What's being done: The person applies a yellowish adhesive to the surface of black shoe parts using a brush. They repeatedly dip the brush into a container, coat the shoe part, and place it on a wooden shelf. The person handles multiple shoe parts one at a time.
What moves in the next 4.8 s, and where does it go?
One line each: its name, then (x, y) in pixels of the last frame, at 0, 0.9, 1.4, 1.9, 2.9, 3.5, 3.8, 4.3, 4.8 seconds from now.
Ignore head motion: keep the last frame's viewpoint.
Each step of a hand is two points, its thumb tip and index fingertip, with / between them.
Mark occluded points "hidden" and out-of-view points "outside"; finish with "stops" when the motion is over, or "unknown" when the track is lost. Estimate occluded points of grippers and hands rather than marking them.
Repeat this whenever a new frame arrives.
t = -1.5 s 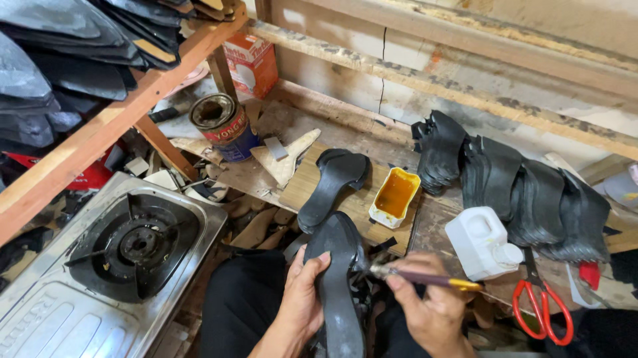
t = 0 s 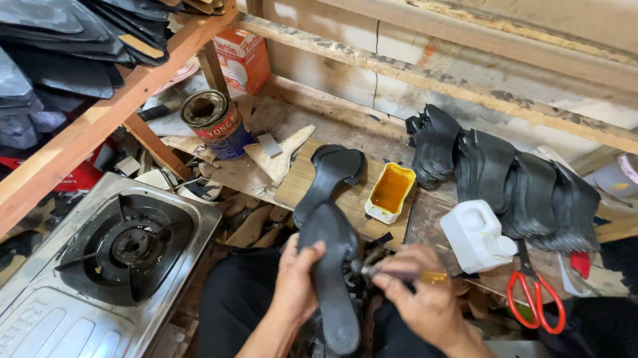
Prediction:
black shoe sole: (331, 271) (334, 289) (351, 247) (345, 241) (326, 202) (327, 216) (315, 213) (360, 269) (337, 265)
brush with purple and yellow handle: (404, 273) (428, 182) (433, 226) (420, 245) (416, 301) (431, 270) (440, 305) (454, 243) (436, 192)
left hand: (321, 245)/(320, 232) (329, 301)/(334, 275) (344, 276)/(351, 244) (340, 269)/(349, 231) (330, 237)/(329, 210) (332, 245)/(329, 220) (327, 241)/(316, 217) (293, 276)/(315, 255) (322, 299)/(323, 277)
right hand: (385, 270)/(391, 260) (413, 192)/(419, 194) (404, 233)/(409, 224) (395, 249)/(398, 239) (380, 297)/(391, 286) (402, 272)/(405, 260) (409, 295)/(420, 279) (416, 265)/(441, 221) (419, 195)/(419, 186)

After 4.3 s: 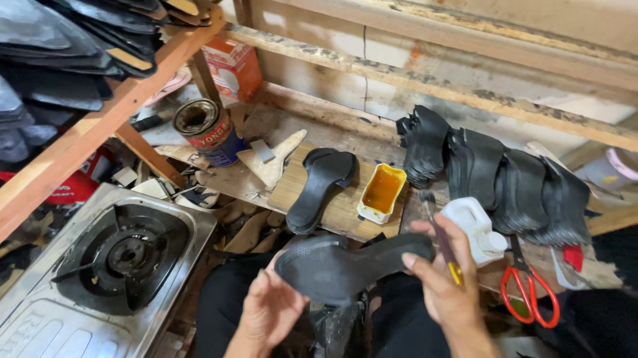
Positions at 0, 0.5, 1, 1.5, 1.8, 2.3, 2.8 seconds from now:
black shoe sole: (351, 268) (330, 266) (321, 262) (342, 267) (340, 270) (339, 266) (349, 269)
brush with purple and yellow handle: (443, 240) (425, 190) (404, 182) (425, 184) (424, 191) (418, 238) (425, 214)
left hand: (284, 278)/(307, 257) (316, 300)/(317, 278) (306, 297)/(307, 272) (315, 309)/(320, 290) (317, 311)/(320, 289) (324, 307)/(327, 273) (327, 310)/(330, 287)
right hand: (406, 263)/(430, 218) (408, 194)/(407, 185) (390, 189)/(394, 190) (406, 197)/(407, 191) (399, 204)/(401, 196) (392, 246)/(393, 236) (397, 217)/(405, 205)

